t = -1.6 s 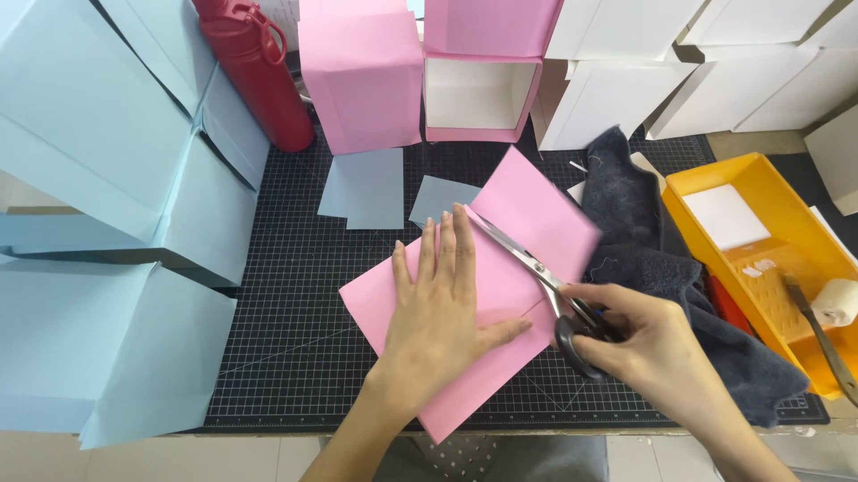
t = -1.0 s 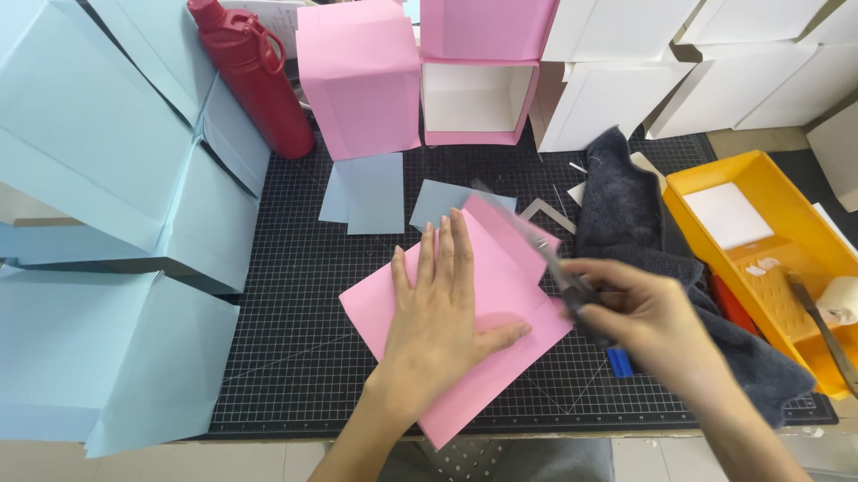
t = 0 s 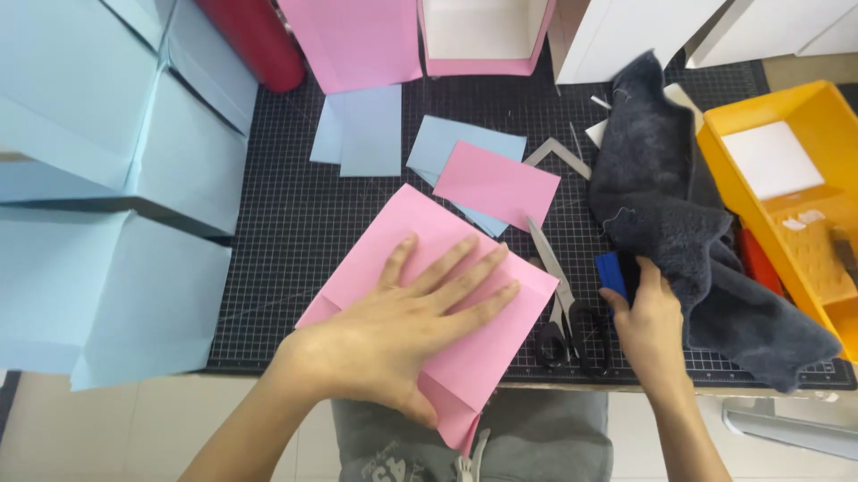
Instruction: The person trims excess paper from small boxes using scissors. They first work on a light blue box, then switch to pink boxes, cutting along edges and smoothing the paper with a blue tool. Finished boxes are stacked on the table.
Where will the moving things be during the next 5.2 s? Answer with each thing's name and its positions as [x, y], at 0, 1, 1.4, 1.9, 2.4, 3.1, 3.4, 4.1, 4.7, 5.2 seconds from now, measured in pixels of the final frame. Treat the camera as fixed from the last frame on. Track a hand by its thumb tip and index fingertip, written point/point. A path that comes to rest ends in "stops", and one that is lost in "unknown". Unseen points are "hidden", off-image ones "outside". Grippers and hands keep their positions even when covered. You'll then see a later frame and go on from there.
pink paper-covered box: [429, 308] [427, 300] [425, 301] [425, 304] [428, 307] [386, 284] [377, 277] [376, 263] [374, 254] [372, 255]
black-handled scissors: [563, 297] [563, 297] [563, 297] [563, 297] [563, 297] [557, 297] [567, 331] [534, 368] [531, 360] [532, 367]
blue plastic scraper: [611, 277] [511, 347] [534, 342] [556, 286] [501, 329] [638, 289] stops
left hand: [430, 429]/[515, 285] [448, 420]/[505, 267] [450, 421]/[504, 266] [452, 421]/[507, 268] [452, 409]/[507, 267] [456, 314]/[420, 201] [432, 295]/[413, 194] [423, 276]/[408, 179] [420, 270]/[409, 174] [413, 268]/[406, 173]
right hand: [608, 287]/[640, 256] [549, 343]/[558, 305] [537, 359]/[547, 344] [574, 297]/[589, 250] [537, 344]/[527, 304] [541, 347]/[565, 288] [569, 383]/[575, 321] [532, 378]/[529, 398] [516, 370]/[544, 396] [519, 381]/[540, 399]

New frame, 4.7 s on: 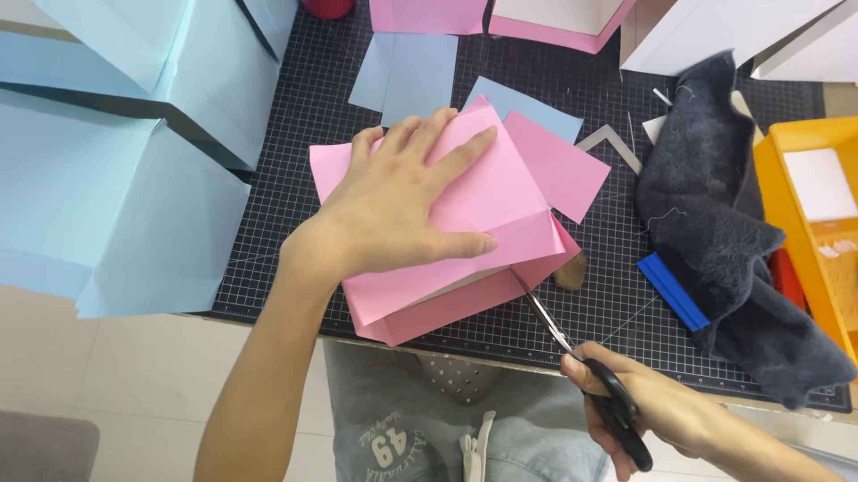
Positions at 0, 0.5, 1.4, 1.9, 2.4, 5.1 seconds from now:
pink paper-covered box: [440, 218] [437, 219] [441, 221] [453, 215] [453, 209] [463, 197]
black-handled scissors: [571, 352] [568, 359] [571, 363] [444, 422] [426, 416] [553, 414]
left hand: [492, 244]/[492, 135] [485, 240]/[489, 133] [492, 236]/[488, 128] [499, 231]/[489, 125] [501, 215]/[483, 114] [441, 243]/[480, 195]
right hand: [559, 361]/[582, 391] [557, 373]/[574, 392] [558, 393]/[566, 395] [457, 412]/[431, 454] [413, 426]/[417, 454] [573, 457]/[540, 443]

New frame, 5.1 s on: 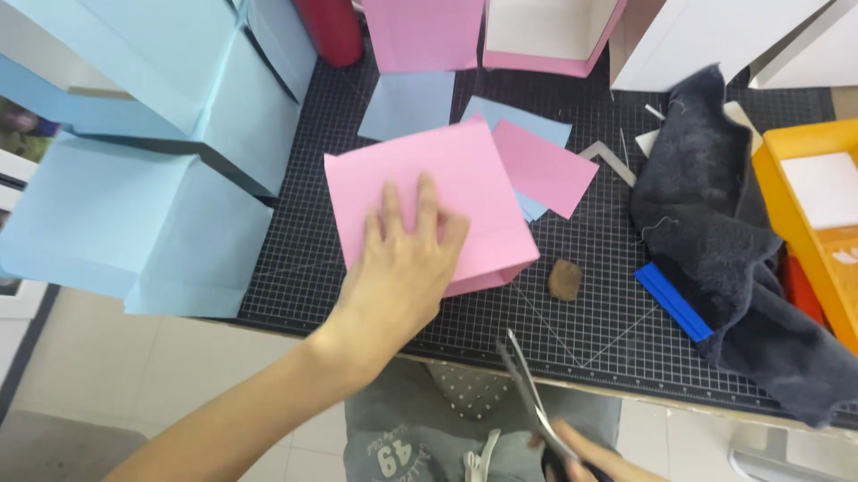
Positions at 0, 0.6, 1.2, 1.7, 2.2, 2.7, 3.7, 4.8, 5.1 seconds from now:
pink paper-covered box: [432, 208] [418, 181] [412, 178] [412, 178] [416, 182] [417, 178] [419, 180] [450, 235] [444, 220]
black-handled scissors: [542, 418] [539, 326] [541, 313] [543, 315] [538, 347] [411, 365] [392, 365] hidden hidden
left hand: [415, 249]/[446, 206] [413, 227]/[474, 157] [404, 209]/[465, 144] [399, 208]/[464, 143] [405, 211]/[465, 136] [405, 212]/[469, 141] [408, 201]/[466, 129] [373, 133]/[432, 159] [386, 135]/[376, 77]
right hand: [555, 457]/[529, 446] [528, 336]/[544, 359] [526, 327]/[547, 351] [525, 335]/[544, 347] [539, 370]/[525, 387] [415, 338]/[402, 388] [373, 360]/[385, 394] unknown

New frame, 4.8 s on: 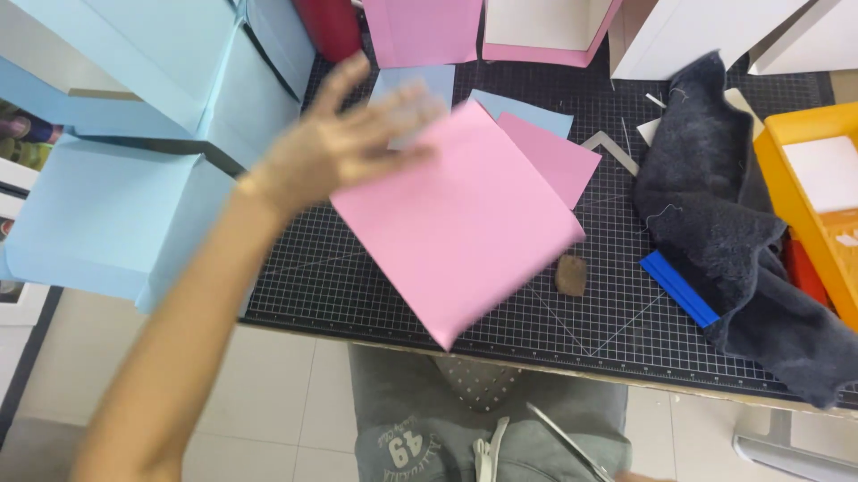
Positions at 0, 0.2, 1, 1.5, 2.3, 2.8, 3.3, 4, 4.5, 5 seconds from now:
pink paper-covered box: [459, 221] [451, 207] [417, 184] [407, 184] [405, 175] [402, 175] [444, 207] [427, 240] [414, 224] [416, 215]
black-handled scissors: hidden hidden [546, 325] [544, 342] [416, 366] [423, 395] [593, 411] [571, 368] [586, 349] [589, 336]
left hand: [380, 122]/[441, 145] [392, 125]/[382, 66] [436, 204]/[473, 152] [430, 190]/[461, 137] [451, 175]/[456, 124] [418, 162]/[440, 109] [394, 283]/[377, 261] [464, 299]/[469, 200] [456, 281]/[457, 184] [455, 275]/[457, 179]

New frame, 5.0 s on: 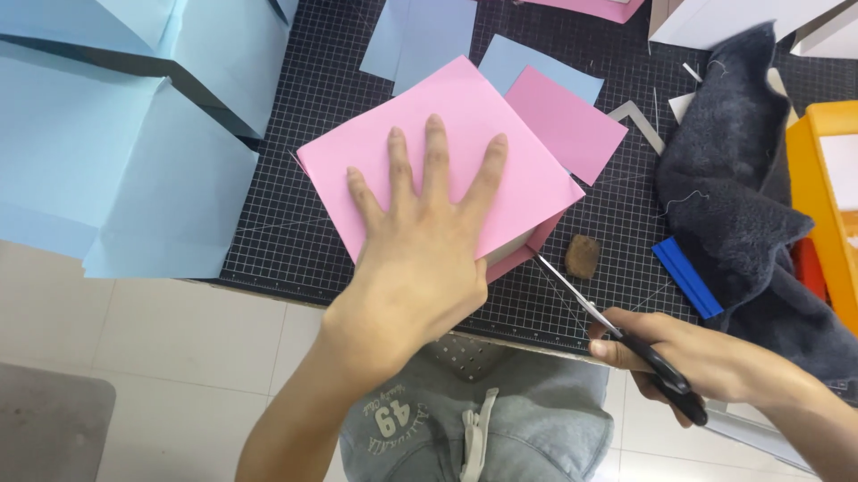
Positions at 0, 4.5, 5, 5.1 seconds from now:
pink paper-covered box: [440, 181] outside stops
pink paper-covered box: hidden outside [456, 236] [453, 259]
left hand: [478, 254]/[496, 141] [447, 82]/[437, 58] unknown

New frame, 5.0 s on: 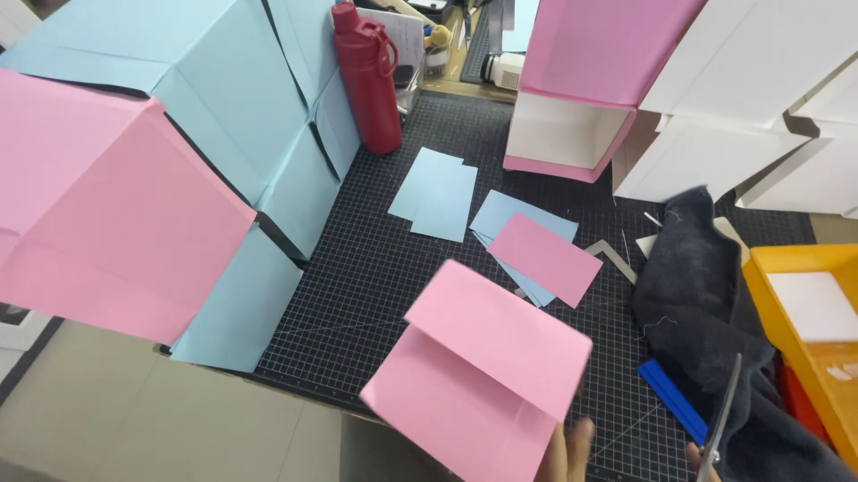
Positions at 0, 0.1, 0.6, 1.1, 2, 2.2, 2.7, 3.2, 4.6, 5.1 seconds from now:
pink paper-covered box: [457, 342] [456, 368] [455, 378] [475, 360] [477, 374] [479, 374] [479, 372] [479, 380] [491, 371] [490, 372]
black-handled scissors: hidden hidden [658, 464] [652, 432] [676, 426] [677, 430] [672, 428] [648, 401] [608, 366] [611, 366]

